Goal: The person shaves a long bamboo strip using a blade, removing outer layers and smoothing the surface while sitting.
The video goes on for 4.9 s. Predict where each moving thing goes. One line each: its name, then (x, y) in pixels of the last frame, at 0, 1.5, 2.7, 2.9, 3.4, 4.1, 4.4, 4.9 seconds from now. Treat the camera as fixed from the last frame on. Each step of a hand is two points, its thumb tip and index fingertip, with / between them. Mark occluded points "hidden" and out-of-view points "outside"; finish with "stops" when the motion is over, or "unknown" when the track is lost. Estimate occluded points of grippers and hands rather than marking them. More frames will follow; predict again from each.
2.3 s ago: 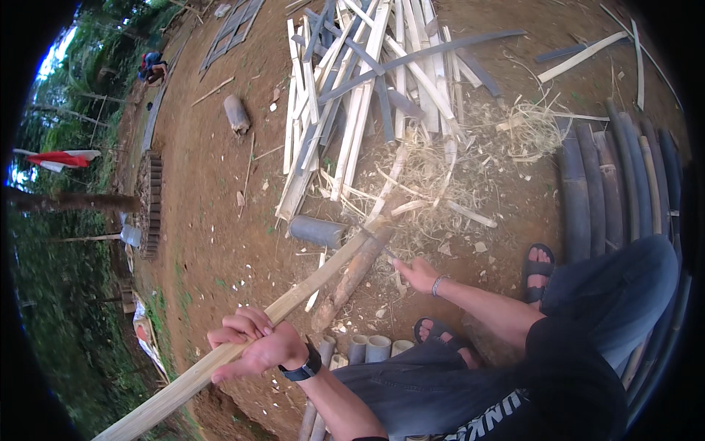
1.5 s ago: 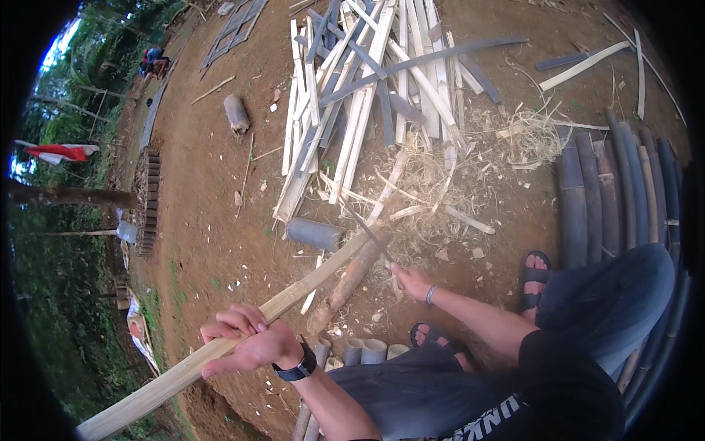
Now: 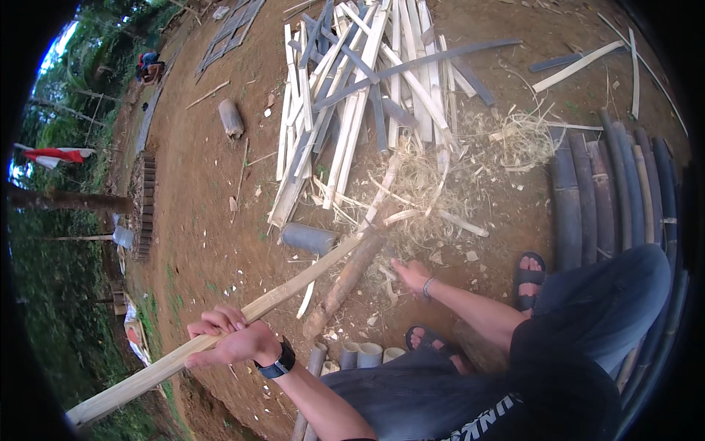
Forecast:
long pale bamboo strip: (248, 313) (233, 312) (223, 317) (215, 315) (205, 316) (202, 322) (205, 315) (228, 318)
long dark machete blade: (368, 244) (382, 220) (355, 182) (383, 233) (391, 238) (369, 192) (385, 231) (410, 197)
left hand: (183, 367)/(212, 332) (180, 359)/(213, 320) (183, 353)/(218, 314) (181, 349)/(217, 310) (182, 343)/(219, 305) (181, 342)/(217, 305) (180, 341)/(214, 304) (177, 357)/(205, 336)
right hand: (393, 259)/(410, 286) (401, 250)/(409, 275) (400, 241)/(404, 276) (406, 258)/(414, 280) (408, 258)/(414, 281) (405, 236)/(408, 266) (413, 256)/(416, 280) (433, 250)/(443, 245)

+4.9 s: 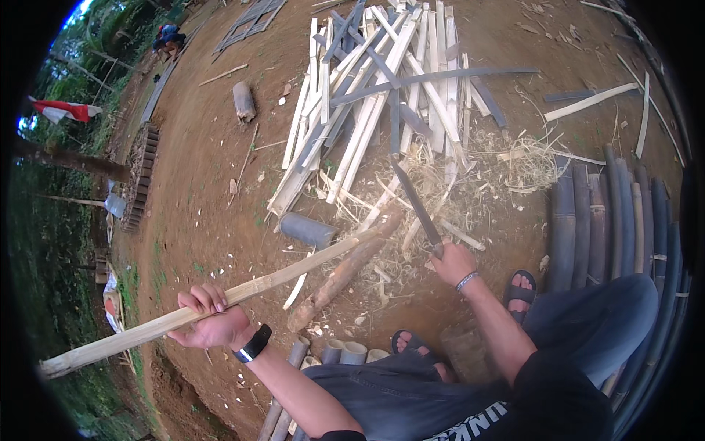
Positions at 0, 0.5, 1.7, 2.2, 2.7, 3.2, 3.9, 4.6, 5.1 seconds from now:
long pale bamboo strip: (226, 298) (224, 293) (233, 276) (233, 303) (240, 307) (229, 308) (231, 298) (221, 300) (224, 296)
long dark machete blade: (416, 204) (408, 233) (388, 243) (395, 226) (363, 260) (346, 261) (366, 235) (370, 209) (384, 232)
left hand: (165, 332)/(198, 313) (164, 315)/(189, 304) (174, 308)/(218, 280) (181, 327)/(218, 303) (208, 328)/(246, 301) (192, 333)/(228, 305) (192, 326)/(231, 298) (192, 324)/(233, 298) (196, 318)/(239, 291)
right hand: (432, 258)/(442, 254) (433, 271)/(442, 269) (407, 274)/(411, 293) (413, 272)/(416, 295) (390, 299)/(405, 308) (382, 295)/(394, 311) (397, 277)/(402, 301) (398, 275)/(396, 302) (400, 276)/(404, 300)

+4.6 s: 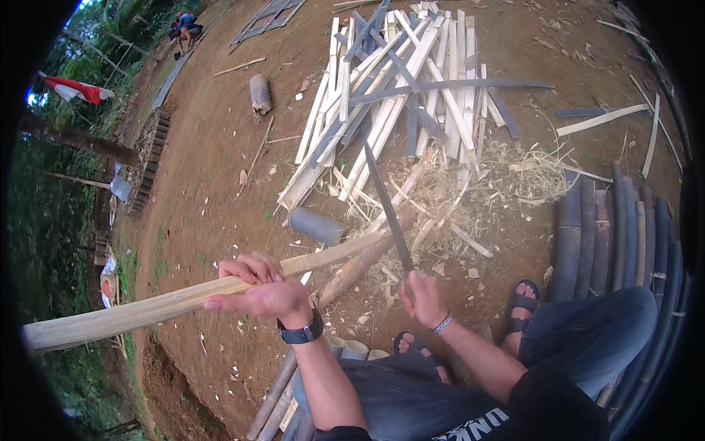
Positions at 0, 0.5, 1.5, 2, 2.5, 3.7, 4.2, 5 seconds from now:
long pale bamboo strip: (237, 283) (241, 279) (269, 268) (279, 287) (286, 289) (267, 278) (256, 275) (247, 296)
long dark machete blade: (388, 206) (399, 230) (371, 241) (366, 248) (381, 240) (383, 244) (364, 242) (333, 267)
left hand: (204, 307)/(248, 282) (210, 300)/(257, 276) (214, 299)/(264, 268) (203, 331)/(245, 302) (198, 338)/(236, 312) (186, 308)/(223, 296) (187, 292)/(226, 284) (201, 319)/(242, 302)
right hand: (411, 273)/(406, 300) (412, 275)/(413, 300) (397, 279)/(404, 307) (390, 275)/(402, 298) (398, 274)/(409, 294) (390, 272)/(402, 296) (388, 278)/(400, 299) (367, 304)/(380, 322)

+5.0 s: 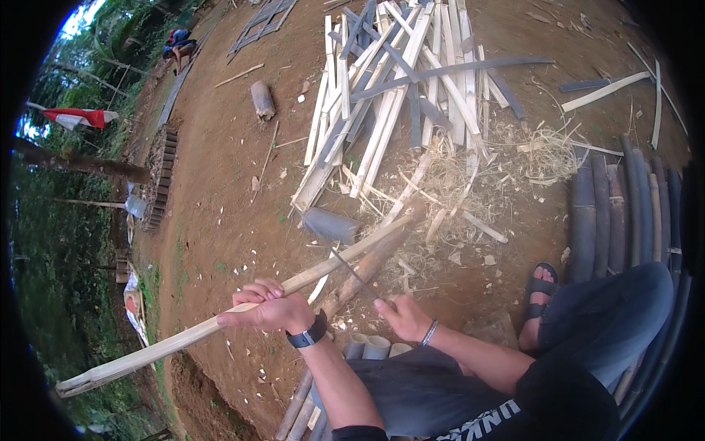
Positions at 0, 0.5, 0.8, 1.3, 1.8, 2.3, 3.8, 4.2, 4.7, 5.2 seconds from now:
long pale bamboo strip: (260, 300) (254, 319) (251, 321) (256, 318) (269, 318) (270, 323) (222, 346) (247, 344) (273, 336) (296, 324)
long dark machete blade: (346, 265) (367, 246) (352, 258) (390, 234) (356, 261) (391, 235) (438, 214) (359, 272) (393, 233) (392, 246)
left hand: (218, 325)/(256, 305) (231, 338)/(272, 312) (232, 339)/(273, 313) (234, 337)/(277, 310) (239, 345)/(282, 316) (244, 348)/(287, 317) (147, 390)/(158, 347) (152, 416)/(177, 373) (156, 430)/(186, 387) (159, 438)/(192, 392)
right hand: (382, 299)/(397, 315) (393, 285)/(408, 307) (387, 292)/(404, 309) (404, 280)/(420, 303) (391, 291)/(407, 315) (409, 282)/(421, 308) (474, 277)/(490, 275) (405, 309)/(417, 333) (416, 278)/(427, 310) (417, 278)/(426, 308)

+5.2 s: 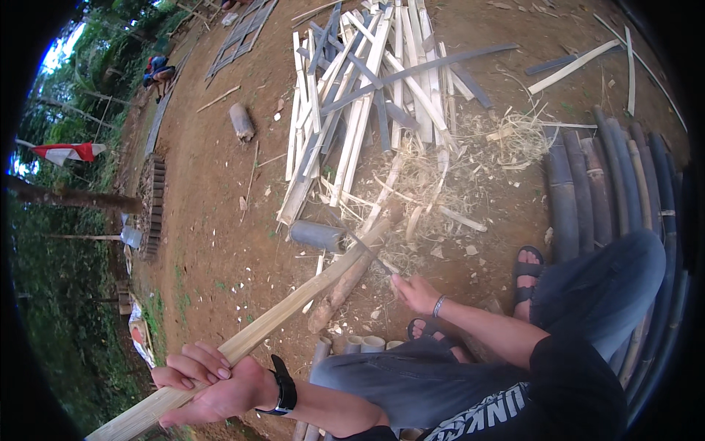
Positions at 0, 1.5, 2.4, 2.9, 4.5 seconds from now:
long dark machete blade: (367, 249) (369, 240) (359, 251) (363, 249) (394, 222)
left hand: (161, 423)/(189, 382) (159, 413)/(182, 379) (160, 412)/(183, 379) (161, 406)/(180, 376) (163, 395)/(184, 375)
right hand: (393, 276)/(408, 303) (391, 277)/(409, 306) (390, 282)/(409, 308) (392, 280)/(410, 300) (399, 251)/(413, 275)

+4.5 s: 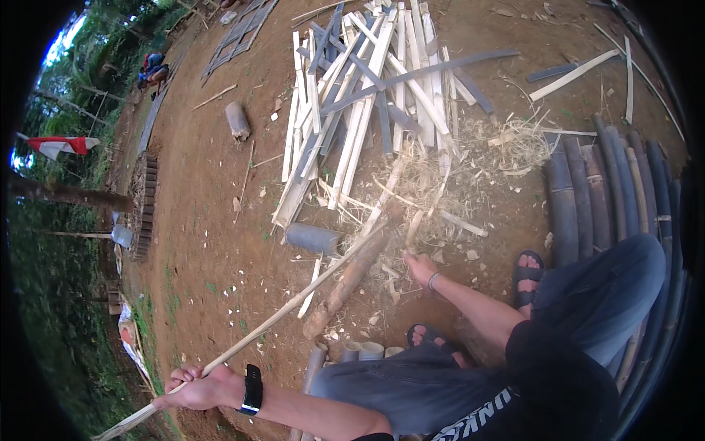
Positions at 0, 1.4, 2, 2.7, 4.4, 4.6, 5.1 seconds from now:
long pale bamboo strip: (264, 325) (258, 329) (262, 327) (270, 334) (233, 375) (235, 385) (231, 392)
long dark machete blade: (393, 228) (374, 248) (372, 236) (383, 227) (341, 289) (339, 296) (319, 295)
left hand: (157, 411)/(180, 390) (161, 404)/(180, 382) (163, 414)/(184, 391) (170, 423)/(199, 404) (175, 417)/(198, 396) (171, 433)/(197, 413) outside/(198, 429)
right hand: (399, 257)/(413, 282) (401, 267)/(420, 286) (402, 264)/(418, 283) (400, 257)/(416, 279) (366, 313)/(393, 326) (368, 323)/(394, 340) (366, 335)/(388, 351)

